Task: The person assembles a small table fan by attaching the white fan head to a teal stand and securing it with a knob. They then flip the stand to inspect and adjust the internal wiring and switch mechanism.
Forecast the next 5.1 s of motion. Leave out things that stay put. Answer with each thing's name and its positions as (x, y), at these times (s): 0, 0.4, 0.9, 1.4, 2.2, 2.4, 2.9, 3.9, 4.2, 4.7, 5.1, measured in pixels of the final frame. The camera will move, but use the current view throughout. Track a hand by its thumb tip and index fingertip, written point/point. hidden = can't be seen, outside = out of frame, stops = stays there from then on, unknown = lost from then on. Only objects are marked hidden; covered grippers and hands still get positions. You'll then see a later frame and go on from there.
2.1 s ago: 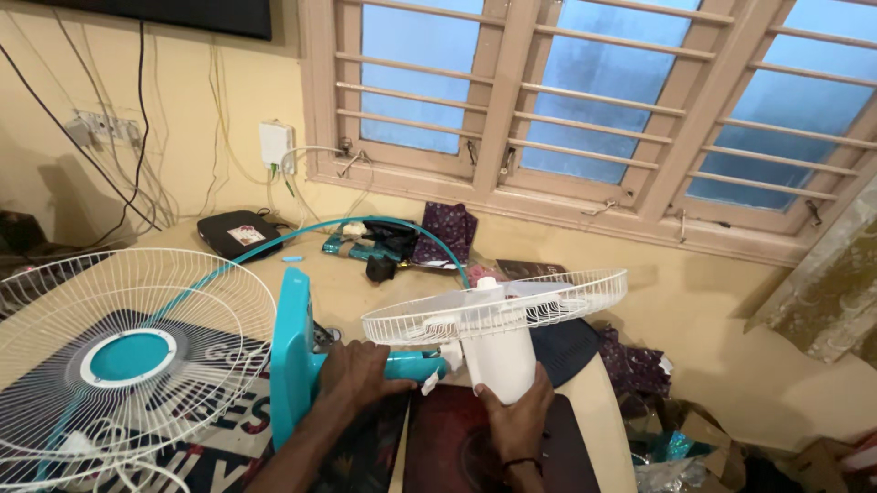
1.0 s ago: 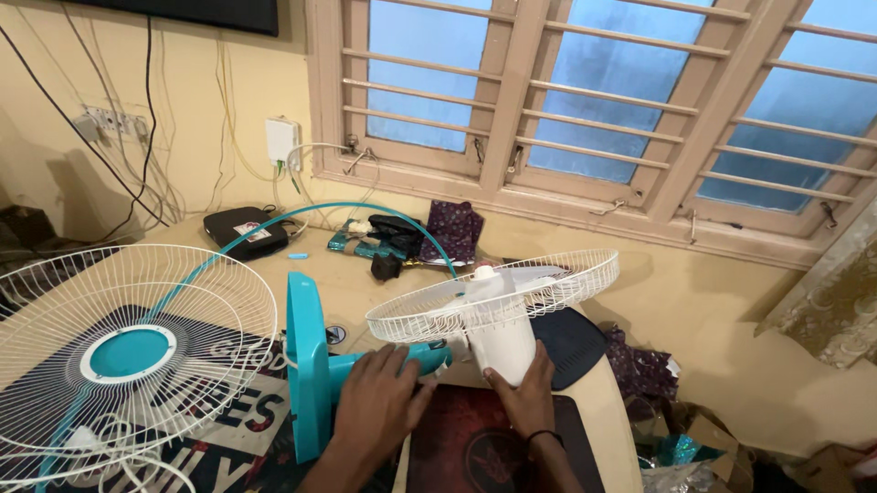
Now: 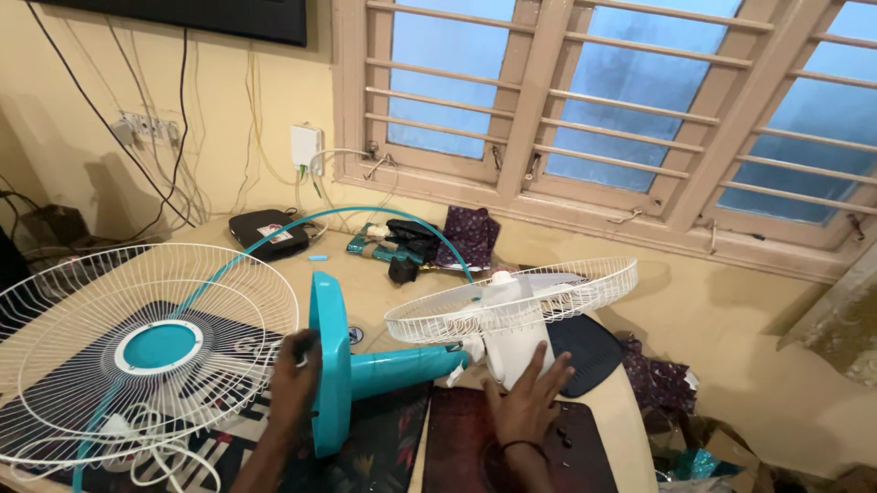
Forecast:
teal and white table fan: (455, 351) (455, 351) (457, 350) (457, 347) (470, 329) (471, 330) (470, 332) (475, 337) (474, 335) (467, 327) (476, 321)
left hand: (323, 348)/(319, 333) (329, 358)/(326, 342) (336, 361)/(332, 339) (345, 365)/(341, 340) (379, 355)/(365, 333) (381, 356)/(366, 334) (329, 323)/(320, 313) (363, 318)/(368, 349) (361, 325)/(368, 354) (364, 341)/(370, 369) (390, 338)/(401, 361)
right hand: (485, 377)/(546, 340) (489, 379)/(557, 334) (496, 376)/(553, 333) (500, 370)/(553, 332) (505, 347)/(555, 306) (515, 352)/(557, 309) (507, 350)/(536, 330) (468, 338)/(492, 344) (457, 341)/(492, 341) (454, 335)/(460, 334) (467, 328)/(496, 317)

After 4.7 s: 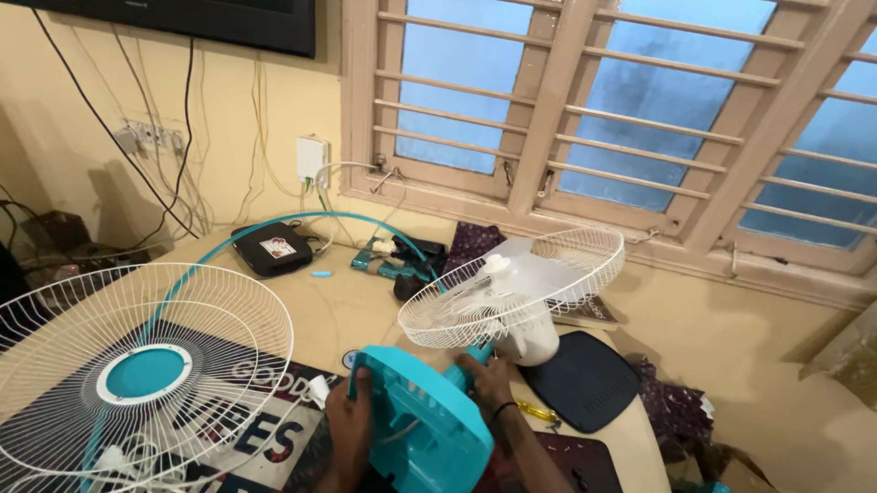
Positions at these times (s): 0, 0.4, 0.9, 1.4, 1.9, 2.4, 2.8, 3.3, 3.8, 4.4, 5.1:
teal and white table fan: (473, 353) (482, 346) (489, 347) (491, 348) (489, 350) (481, 340) (472, 338) (478, 336) stops
left hand: (364, 371)/(369, 400) (391, 368)/(403, 392) (394, 368)/(402, 398) (400, 376)/(409, 395) (427, 389)/(421, 387) (416, 388)/(412, 390) (421, 384)/(410, 391) (449, 385)/(436, 391) (450, 385)/(435, 397) (455, 387)/(442, 398) (416, 431)/(408, 379)
right hand: (459, 360)/(465, 359) (473, 351)/(502, 339) (517, 367)/(524, 361) (587, 304)/(592, 315) (548, 291)/(541, 293) (566, 315)/(559, 306) (561, 308)/(549, 302) (557, 293)/(564, 296) (596, 406)/(534, 378) (576, 409)/(542, 390) (564, 415)/(542, 399)

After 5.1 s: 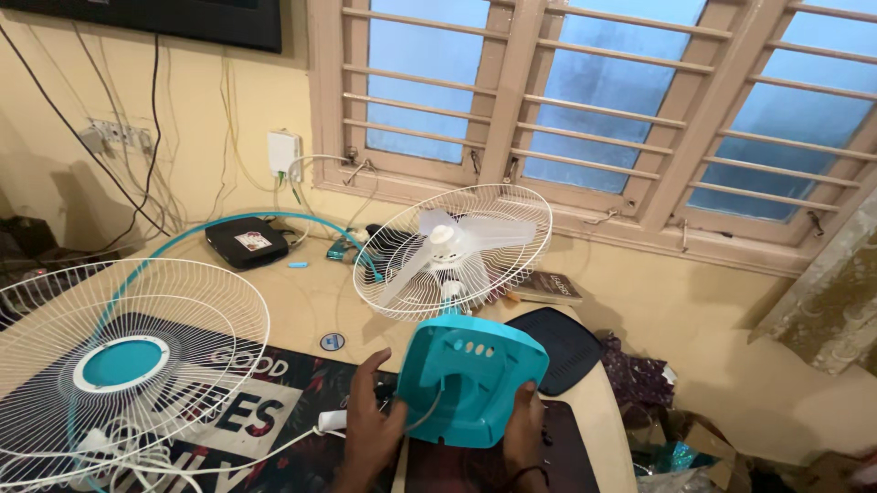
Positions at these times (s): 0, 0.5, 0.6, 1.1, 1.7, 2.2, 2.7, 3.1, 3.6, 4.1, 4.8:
black push-button switch block: (362, 394) (362, 394) (362, 394) (363, 400) (360, 421) (365, 447) (396, 449) (419, 429) (450, 462) (484, 429) (494, 412)
white cylindrical capacitor: (332, 420) hidden hidden hidden hidden hidden hidden (420, 456) (435, 435) (466, 446) (444, 472)
left hand: (394, 397)/(385, 351) (358, 391)/(349, 367) (364, 397)/(355, 373) (368, 401)/(359, 390) (360, 409)/(346, 397) (363, 424)/(353, 394) (398, 426)/(393, 399) (406, 419)/(396, 387) (438, 406)/(426, 376) (468, 404)/(467, 375) (470, 409)/(477, 383)
right hand: (531, 378)/(512, 369) (506, 398)/(539, 380) (498, 395)/(534, 380) (495, 402)/(529, 379) (502, 420)/(539, 395) (453, 434)/(459, 414) (405, 463)/(409, 436) (430, 437)/(431, 430) (451, 410)/(450, 399) (480, 418)/(479, 412) (506, 407)/(505, 397)

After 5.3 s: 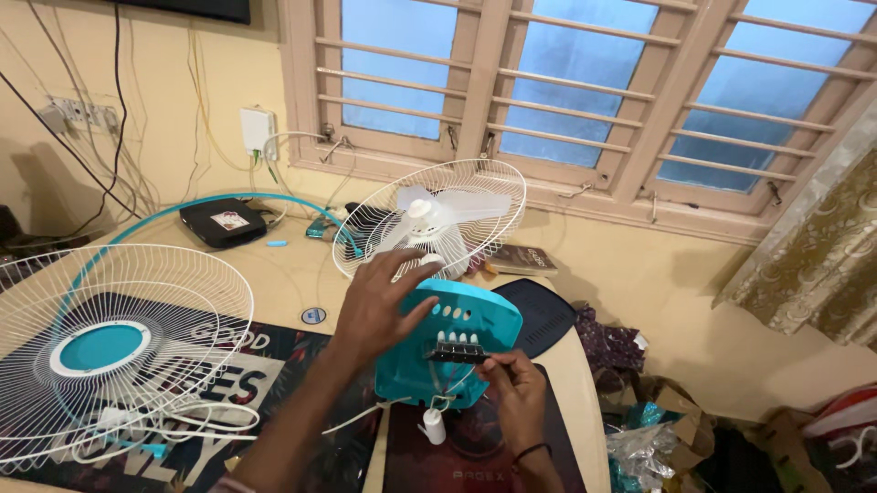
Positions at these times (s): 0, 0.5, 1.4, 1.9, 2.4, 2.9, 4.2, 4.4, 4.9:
black push-button switch block: (458, 352) (444, 344) (439, 326) (434, 319) stops
white cylindrical capacitor: (434, 426) (421, 419) (403, 392) stops
left hand: (432, 300)/(436, 265) (390, 298)/(413, 272) (419, 325)/(413, 274) (414, 331)/(409, 275) (411, 327)/(403, 276) (408, 321)/(392, 277) (408, 322)/(392, 279) (408, 322)/(392, 279) (409, 325)/(389, 272)
right hand: (489, 359)/(488, 359) (475, 352)/(475, 355) (463, 335)/(465, 334) (463, 327)/(465, 330) (464, 328)/(467, 321) (464, 334)/(491, 311) (443, 324)/(487, 292) stops

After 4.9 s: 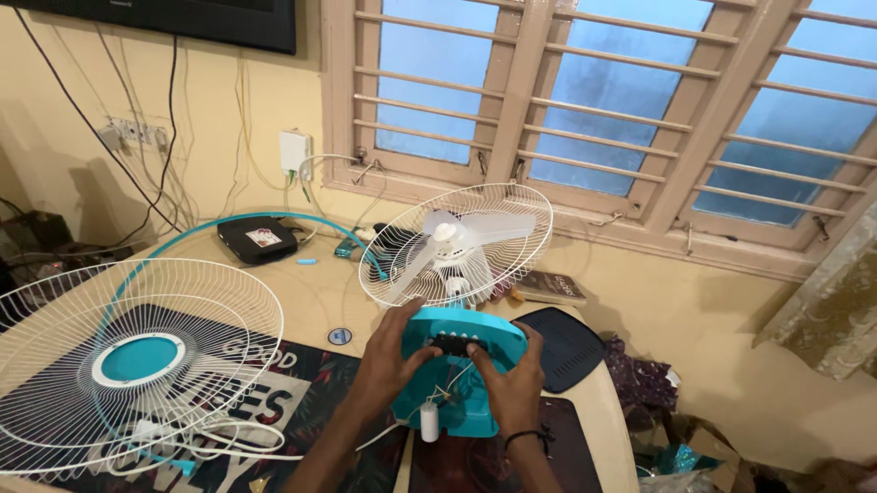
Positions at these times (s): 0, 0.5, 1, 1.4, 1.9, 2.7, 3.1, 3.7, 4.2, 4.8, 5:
white power cord with plug: (215, 435) (215, 435) (215, 435) (215, 435) (215, 435) (215, 435) (200, 435) (294, 424) (306, 424) (311, 431) (312, 431)
white cylindrical capacitor: (429, 422) (429, 422) (447, 424) (461, 426) (491, 410) (432, 417) stops
left hand: (438, 352)/(420, 297) (373, 399)/(363, 371) (449, 421)/(438, 397) (463, 413)/(454, 382) (484, 391)/(473, 387) (310, 466)/(305, 401) (314, 425)/(299, 407) (414, 413)/(403, 406) (405, 448)/(405, 428) (479, 464)/(463, 439) (464, 446)/(456, 436)
right hand: (472, 347)/(514, 326) (477, 345)/(517, 333) (478, 345)/(516, 333) (477, 346)/(516, 334) (478, 346)/(518, 335) (474, 349)/(518, 338) (475, 348)/(518, 339) (474, 346)/(518, 338) (473, 344)/(514, 336) (482, 330)/(512, 330) (484, 331)/(515, 330)

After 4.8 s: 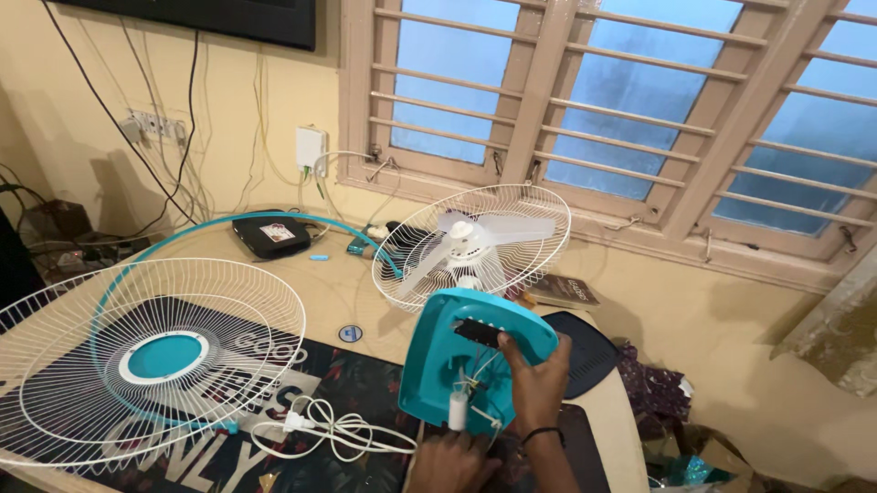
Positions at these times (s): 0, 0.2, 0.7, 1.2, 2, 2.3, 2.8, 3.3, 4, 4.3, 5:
white cylindrical capacitor: (458, 409) (458, 409) (446, 394) (450, 414) (450, 406) (445, 404) (450, 413) stops
left hand: (496, 469)/(479, 443) (481, 450)/(473, 439) (440, 430)/(433, 420) (431, 425)/(413, 401) (468, 428)/(440, 398) (465, 397)/(441, 367) (464, 353)/(430, 284) (466, 350)/(440, 314) (466, 349)/(437, 311) (466, 349)/(437, 313) (472, 349)/(425, 272)
right hand: (503, 334)/(533, 335) (505, 335)/(536, 335) (503, 332)/(535, 333) (501, 335)/(532, 336) (503, 335)/(532, 337) (499, 340)/(529, 340) (495, 346)/(524, 345) (492, 349)/(525, 343) (493, 356)/(528, 336) (501, 357)/(518, 345) (504, 357)/(522, 342)

